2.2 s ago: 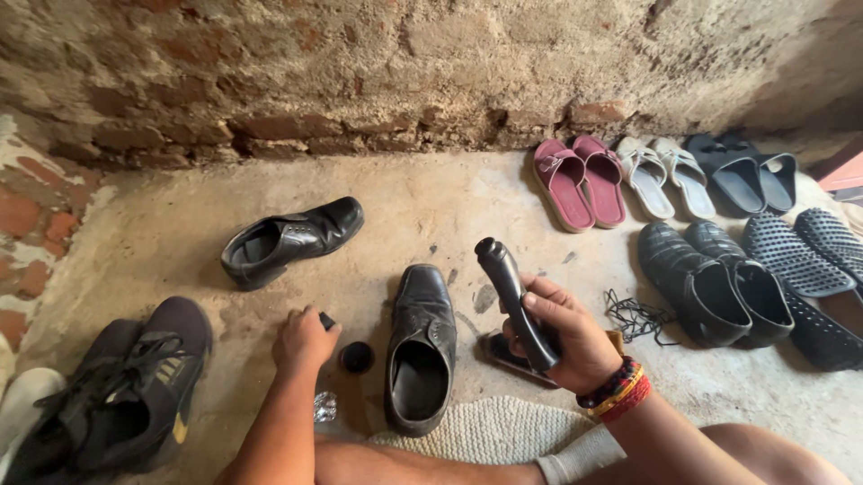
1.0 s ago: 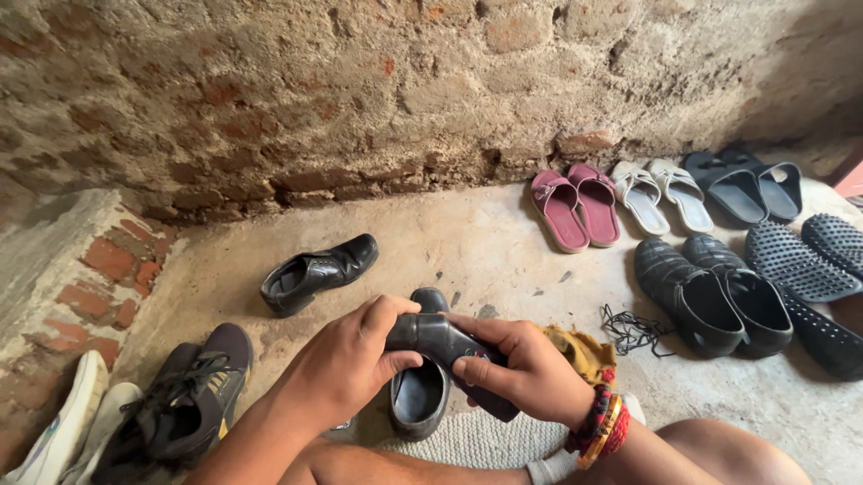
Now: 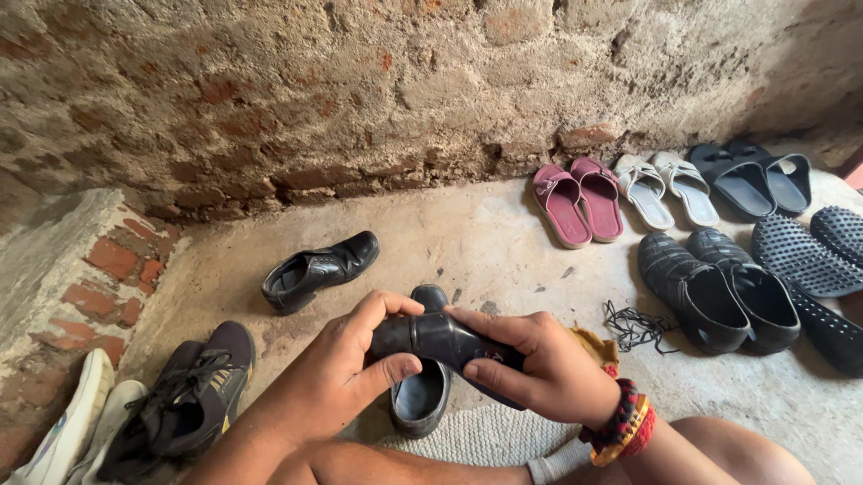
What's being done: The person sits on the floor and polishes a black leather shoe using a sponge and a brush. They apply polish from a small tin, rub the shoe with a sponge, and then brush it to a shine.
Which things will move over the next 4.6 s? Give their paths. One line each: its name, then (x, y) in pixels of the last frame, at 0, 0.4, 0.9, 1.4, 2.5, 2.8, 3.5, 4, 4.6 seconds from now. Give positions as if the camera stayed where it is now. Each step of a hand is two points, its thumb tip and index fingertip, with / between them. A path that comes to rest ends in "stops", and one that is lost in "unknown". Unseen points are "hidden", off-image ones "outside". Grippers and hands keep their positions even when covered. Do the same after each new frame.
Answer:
black liquid polish bottle: (475, 356) (473, 359) (474, 375) (481, 383) (487, 387) (485, 388) (478, 392) (478, 386) (465, 429)
black polish bottle cap: (392, 337) (394, 346) (385, 365) (392, 370) (396, 374) (397, 376) (391, 378) (392, 377) (373, 399)
left hand: (421, 366)/(417, 318) (422, 371)/(419, 322) (420, 394)/(421, 344) (426, 395)/(428, 368) (433, 414)/(440, 363) (436, 420)/(447, 355) (430, 414)/(441, 354) (436, 405)/(422, 345) (410, 381)/(404, 389)
right hand: (473, 374)/(449, 317) (470, 381)/(449, 319) (466, 402)/(443, 336) (472, 406)/(443, 335) (486, 408)/(456, 340) (485, 408)/(455, 341) (470, 416)/(442, 345) (473, 427)/(463, 346) (427, 467)/(427, 383)

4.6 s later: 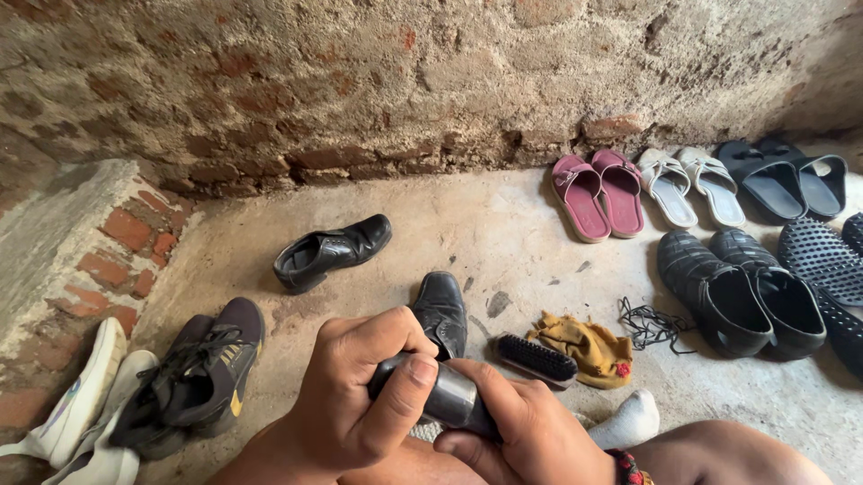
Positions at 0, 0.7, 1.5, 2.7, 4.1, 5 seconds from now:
black liquid polish bottle: (483, 415) (475, 432) (476, 392) (491, 378) (479, 424) (517, 411)
black polish bottle cap: (391, 377) (414, 406) (424, 356) (449, 337) (410, 398) (471, 343)
left hand: (430, 361)/(423, 370) (417, 375)/(423, 385) (415, 308)/(422, 339) (437, 287)/(424, 328) (457, 325)/(500, 387) (495, 404)/(523, 330)
right hand: (442, 450)/(445, 366) (437, 468)/(438, 387) (441, 419)/(455, 356) (451, 406)/(463, 358) (454, 459)/(437, 339) (555, 397)/(478, 399)

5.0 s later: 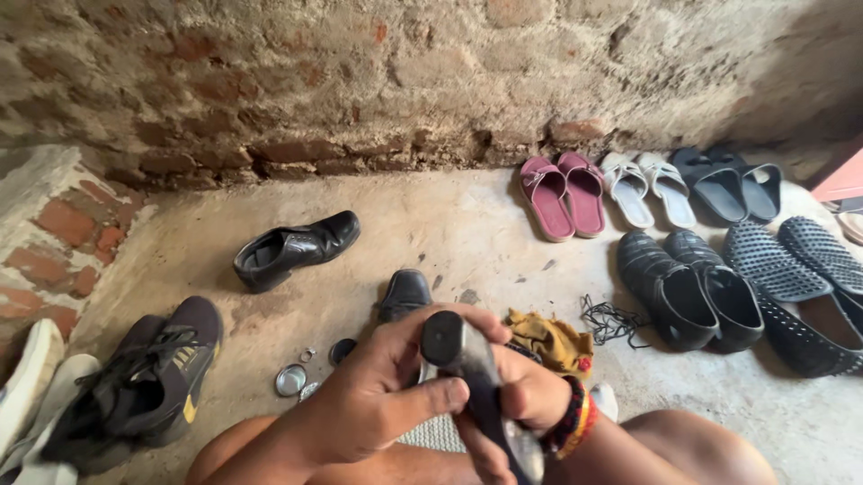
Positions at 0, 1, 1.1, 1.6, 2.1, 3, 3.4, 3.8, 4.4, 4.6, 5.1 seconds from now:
black liquid polish bottle: (488, 404) (375, 353) (378, 351) (386, 359) (375, 366) (225, 342) (85, 436) (84, 472) (97, 461) (96, 458) (112, 458)
black polish bottle cap: (444, 338) (391, 332) (394, 330) (407, 345) (390, 358) (219, 325) (72, 418) (46, 458) (55, 458) (53, 450) (69, 459)
left hand: (469, 398)/(494, 324) (394, 355)/(383, 322) (397, 353)/(386, 324) (409, 371)/(399, 345) (405, 382)/(398, 345) (291, 341)/(279, 321) (156, 420)/(134, 411) (140, 444)/(108, 431) (130, 458)/(106, 436) (129, 456)/(94, 433) (138, 459)/(104, 437)
right hand: (524, 390)/(448, 395) (551, 255)/(603, 186) (543, 260)/(588, 190) (424, 356)/(422, 291) (404, 385)/(397, 347) (400, 376)/(398, 313) (407, 369)/(402, 315) (409, 367)/(406, 313) (415, 365)/(412, 311) (417, 364)/(415, 311) (427, 361)/(421, 310)

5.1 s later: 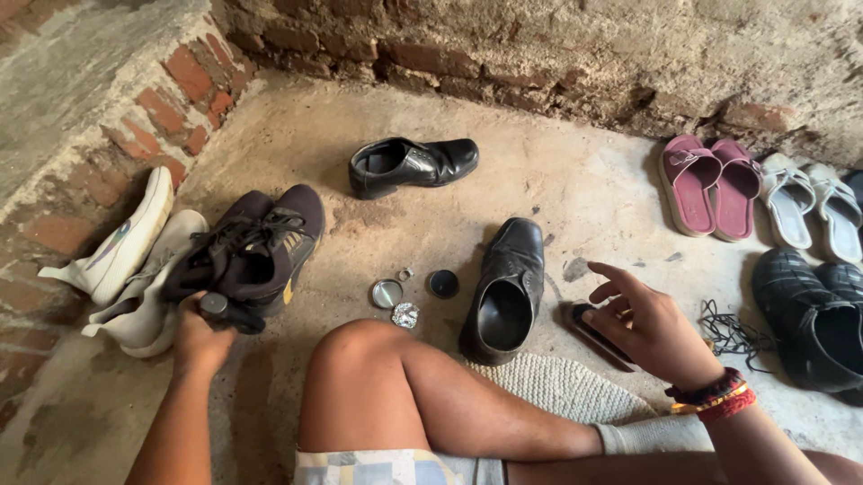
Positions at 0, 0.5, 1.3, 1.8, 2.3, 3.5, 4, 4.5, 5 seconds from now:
black leather dress shoe: (504, 291) (504, 291) (504, 291) (504, 291) (504, 291) (504, 291) (504, 291) (512, 279) (519, 276)
mustard yellow cloth: (682, 333) (682, 333) (682, 333) (682, 333) (682, 333) (539, 304) (666, 257) (714, 267) (693, 261)
left hand: (235, 323)/(208, 294) (224, 339)/(192, 315) (538, 291)/(551, 257) (763, 310)/(792, 244) (603, 206)/(606, 192) (602, 261)/(584, 233) (644, 373)/(666, 333) (485, 264)/(500, 282) (501, 260)/(521, 251)
right hand: (587, 317)/(588, 264) (646, 297)/(647, 259) (676, 286)/(716, 223) (674, 250)/(656, 216) outside/(805, 180) (565, 318)/(561, 279) (687, 256)/(677, 245) (801, 233)/(754, 225) (769, 232)/(741, 220)

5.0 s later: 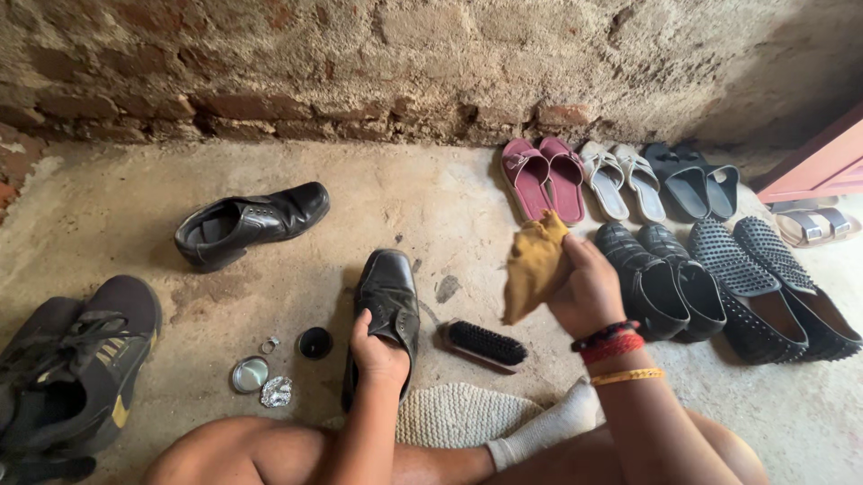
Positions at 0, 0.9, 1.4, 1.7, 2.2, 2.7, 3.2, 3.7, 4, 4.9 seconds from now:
black leather dress shoe: (384, 321) (205, 280) (248, 276) (353, 305) (381, 323) stops
small round tin of black polish: (314, 342) (314, 342) (340, 341) (490, 332) (453, 321) (421, 334) (398, 329) (390, 326) (389, 327) (380, 327)
wooden shoe brush with black bristles: (484, 345) (484, 345) (484, 345) (484, 345) (484, 345) (484, 345) (484, 345) (479, 353) (477, 354) (514, 277)
mustard yellow cloth: (534, 265) (550, 328) stops
left hand: (363, 308)/(384, 292) (171, 282)/(209, 254) (222, 269)/(261, 252) (323, 280)/(363, 273) (358, 356)/(352, 337) (401, 343)/(419, 322) (365, 321)/(412, 309) (358, 319)/(400, 311) (358, 326)/(392, 309) (346, 319)/(392, 309)
right hand: (572, 235)/(552, 227) (345, 374)/(347, 344) (333, 354)/(328, 315) (472, 349)/(474, 308) (448, 346)/(445, 287) (424, 366)/(418, 287) (479, 328)/(487, 307) (475, 358)/(488, 336) (471, 361)/(484, 336) (537, 251)/(493, 243)

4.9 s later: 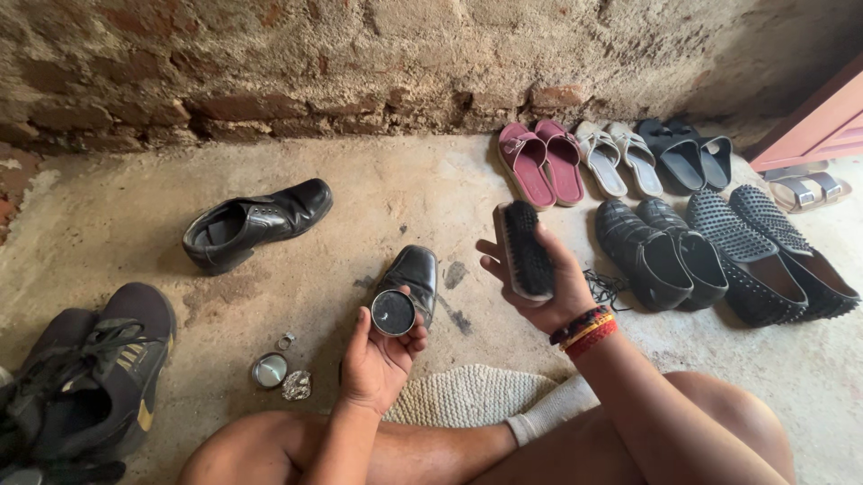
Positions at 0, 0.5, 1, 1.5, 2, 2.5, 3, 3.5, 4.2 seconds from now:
black leather dress shoe: (395, 307) (395, 307) (395, 307) (395, 307) (395, 307) (395, 307) (395, 307) (411, 306) (381, 295)
small round tin of black polish: (392, 313) (399, 304) (409, 313) (411, 312) (410, 310) (432, 327) (485, 336) stops
wooden shoe brush with black bristles: (525, 252) (454, 303) (442, 308) (449, 301) (448, 302) (506, 284) (589, 235) (587, 230) (519, 273)
left hand: (359, 307)/(403, 294) (378, 312)/(390, 280) (401, 318)/(403, 284) (388, 312)/(406, 294) (387, 309)/(406, 295) (413, 326)/(430, 310) (492, 323)/(489, 324) (423, 346)/(408, 349) (320, 287)/(369, 264)
right hand: (546, 224)/(501, 220) (447, 314)/(441, 258) (431, 332)/(425, 274) (447, 324)/(432, 271) (451, 326)/(430, 274) (532, 258)/(484, 249) (619, 212)/(571, 206) (616, 210)/(564, 209) (540, 248)/(498, 237)

